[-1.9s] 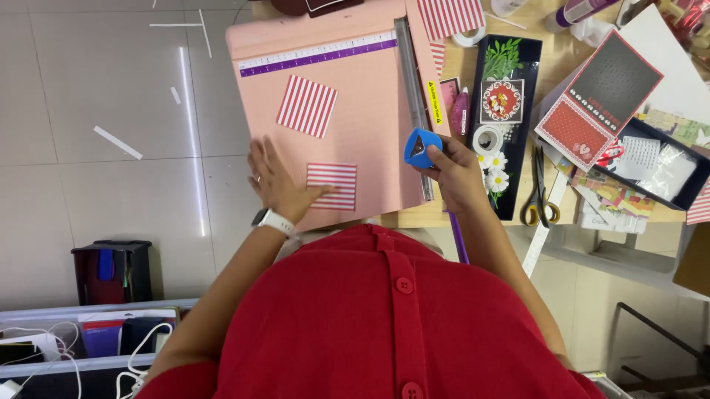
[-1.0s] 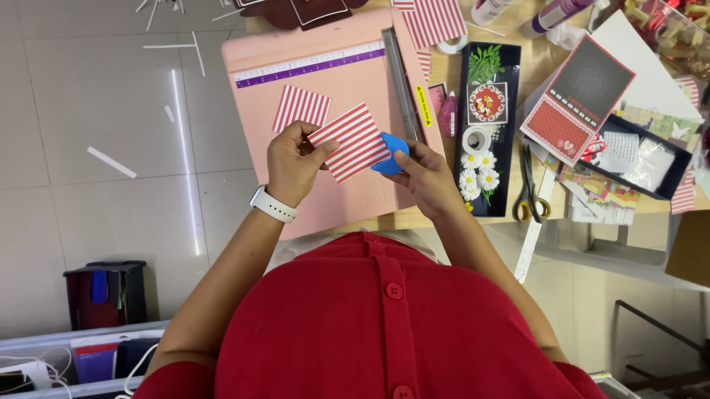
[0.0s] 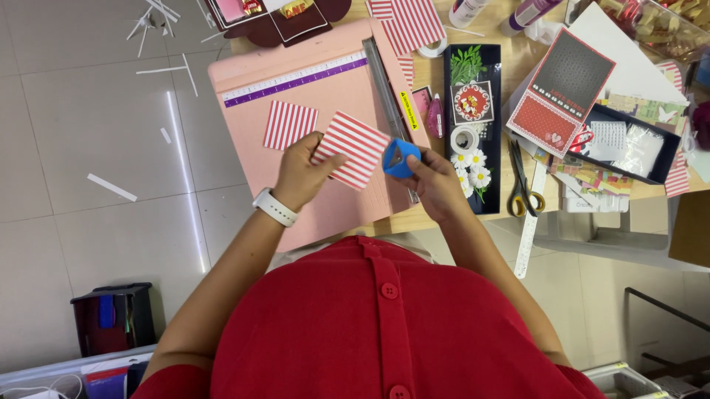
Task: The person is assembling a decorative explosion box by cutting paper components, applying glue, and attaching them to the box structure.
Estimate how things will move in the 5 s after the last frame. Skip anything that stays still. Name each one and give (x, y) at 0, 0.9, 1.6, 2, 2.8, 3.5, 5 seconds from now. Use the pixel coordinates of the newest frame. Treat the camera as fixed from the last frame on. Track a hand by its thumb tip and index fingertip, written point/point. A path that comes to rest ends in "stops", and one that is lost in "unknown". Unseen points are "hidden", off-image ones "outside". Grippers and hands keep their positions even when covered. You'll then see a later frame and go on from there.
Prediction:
red-striped paper square with white back: (351, 150) (353, 155) (340, 160) (343, 158) (358, 162) (352, 160) (354, 149)
blue corner punch: (401, 158) (392, 161) (390, 162) (381, 164) (393, 168) (389, 163) (431, 84)
left hand: (346, 158)/(337, 151) (345, 159)/(341, 154) (339, 149)/(337, 150) (340, 145)/(340, 149) (351, 173)/(352, 137) (354, 152)/(351, 155) (344, 151)/(342, 126)
right hand: (410, 155)/(405, 147) (395, 157)/(391, 145) (398, 159)/(391, 148) (386, 160)/(383, 149) (397, 165)/(393, 153) (391, 161)/(388, 148) (430, 89)/(448, 71)

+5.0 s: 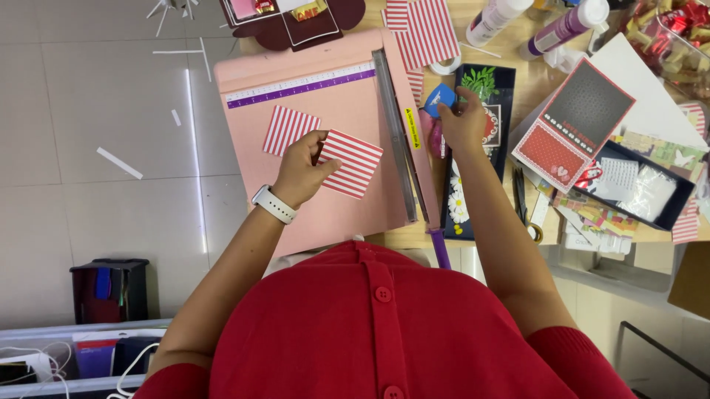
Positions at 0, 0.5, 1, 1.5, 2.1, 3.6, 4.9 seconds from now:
red-striped paper square with white back: (349, 164) (346, 165) (389, 124) (394, 101) (405, 99) (406, 95) (349, 134)
left hand: (339, 165)/(340, 139) (338, 167)/(337, 149) (294, 176)/(297, 152) (222, 165)/(216, 152) (222, 146)/(225, 139) (378, 102)/(380, 94) (350, 128)/(346, 124)
right hand: (439, 107)/(460, 90) (379, 145)/(378, 126) (415, 144)/(414, 138) (415, 133)/(416, 127) (424, 132)/(425, 125) (426, 128)/(427, 122) (371, 148)/(370, 151)

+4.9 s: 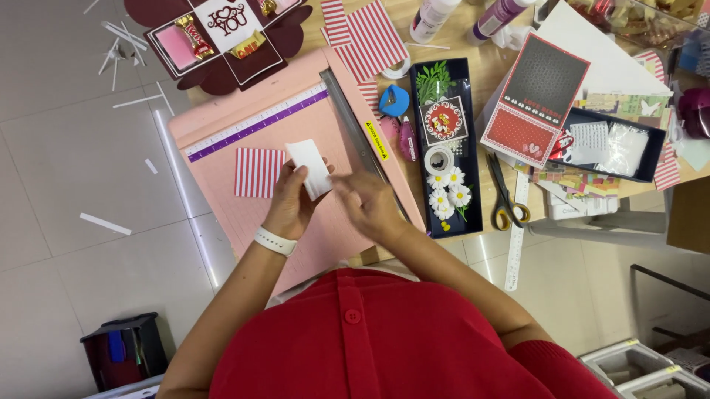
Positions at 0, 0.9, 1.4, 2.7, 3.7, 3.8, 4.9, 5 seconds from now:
red-striped paper square with white back: (309, 168) (329, 188) stops
red-striped paper square with white back: (260, 173) (260, 173) (260, 173) (260, 173) (260, 173) (260, 173) (261, 193) (263, 193)
pink glue tape runner: (407, 140) (346, 185) (342, 196) (333, 191) (322, 224) (327, 226) (324, 194) (321, 186)
left hand: (308, 163)/(305, 159) (310, 218)/(303, 183) (314, 219)/(298, 186) (311, 224)/(295, 190) (287, 234)/(290, 193) (287, 234)/(291, 194) (235, 205)/(241, 204) (234, 215)/(244, 209)
right hand: (331, 182)/(332, 183) (345, 195)/(346, 178) (340, 202)/(342, 193) (329, 195)/(331, 186) (320, 230)/(326, 223) (324, 232)/(330, 226) (321, 206)/(321, 192) (316, 200)/(317, 175)

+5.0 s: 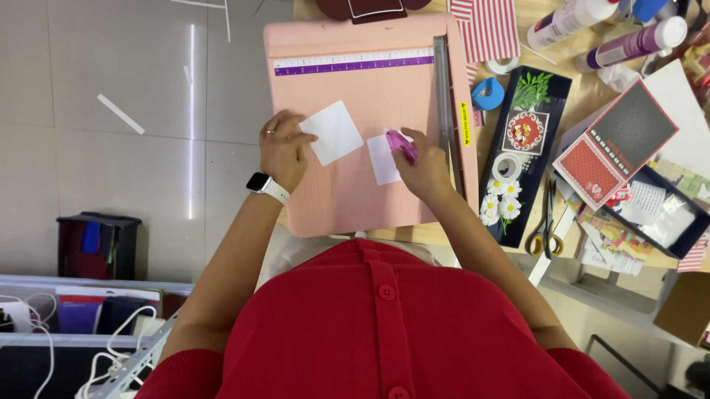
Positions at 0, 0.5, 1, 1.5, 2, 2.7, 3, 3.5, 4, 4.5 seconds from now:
red-striped paper square with white back: (332, 133) (327, 131) (325, 129) (326, 126) (325, 133) (306, 141) (361, 138) (386, 124) (402, 155) (378, 164)
pink glue tape runner: (402, 145) (340, 126) (322, 132) (304, 140) (353, 158) (415, 102) stops
white glue bottle with red nozzle: (568, 19) (568, 19) (568, 19) (568, 19) (568, 19) (568, 19) (599, 2) outside (623, 62) (467, 122)
left hand: (301, 143)/(315, 140) (320, 158)/(299, 126) (318, 162)/(296, 126) (318, 164)/(296, 125) (315, 155)/(296, 128) (291, 142)/(290, 133) (339, 128)/(373, 104) (352, 112)/(397, 67) (336, 100)/(430, 106) (305, 114)/(410, 109)
right hand: (392, 156)/(401, 134) (343, 136)/(344, 128) (327, 142)/(327, 135) (310, 145)/(311, 137) (348, 166)/(341, 151) (513, 66)/(506, 47) (563, 49)/(556, 25) outside (640, 48)/outside (424, 126)/(456, 60)

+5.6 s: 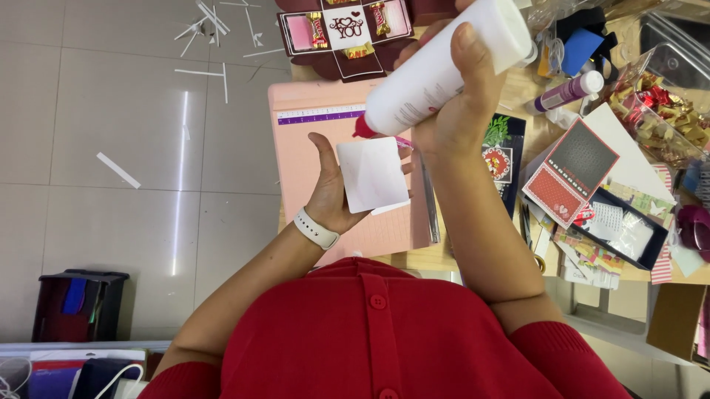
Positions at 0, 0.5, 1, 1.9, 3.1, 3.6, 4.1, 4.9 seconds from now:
white glue bottle with red nozzle: (444, 67) (421, 82) (451, 65) (422, 82) (407, 89) (401, 95) (408, 92) (440, 87)
left hand: (307, 133)/(401, 144) (310, 134)/(402, 128) (309, 137)/(391, 134) (311, 138)/(396, 125) (305, 142)/(392, 129) (305, 143)/(390, 124) (304, 142)/(391, 129) (307, 142)/(398, 140)
right hand: (462, 35)/(460, 12) (398, 86)/(403, 62) (479, 24)/(442, 44) (368, 86)/(401, 54) (360, 101)/(398, 63) (351, 107)/(383, 79) (359, 102)/(391, 73) (395, 93)/(434, 63)

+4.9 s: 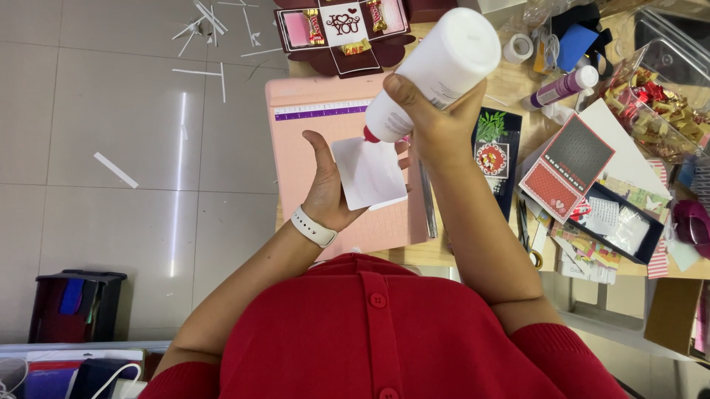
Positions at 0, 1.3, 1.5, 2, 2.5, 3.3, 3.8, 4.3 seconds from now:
red-striped paper square with white back: (368, 172) (362, 159) (360, 159) (358, 159) (351, 159) (348, 159) (355, 167) (355, 163)
white glue bottle with red nozzle: (433, 75) (473, 115) (479, 125) (462, 135) (429, 143) (411, 143) (406, 97) (412, 95)
left hand: (301, 133)/(393, 132) (290, 123)/(378, 108) (291, 120)/(376, 109) (290, 122)/(372, 111) (286, 122)/(366, 111) (281, 128)/(361, 111) (280, 120)/(380, 107) (286, 121)/(379, 110)
right hand: (389, 82)/(427, 52) (425, 119)/(487, 75) (434, 126)/(486, 85) (419, 141)/(454, 105) (379, 152)/(402, 119) (366, 154)/(391, 118) (361, 103)/(394, 63) (372, 98)/(401, 77)

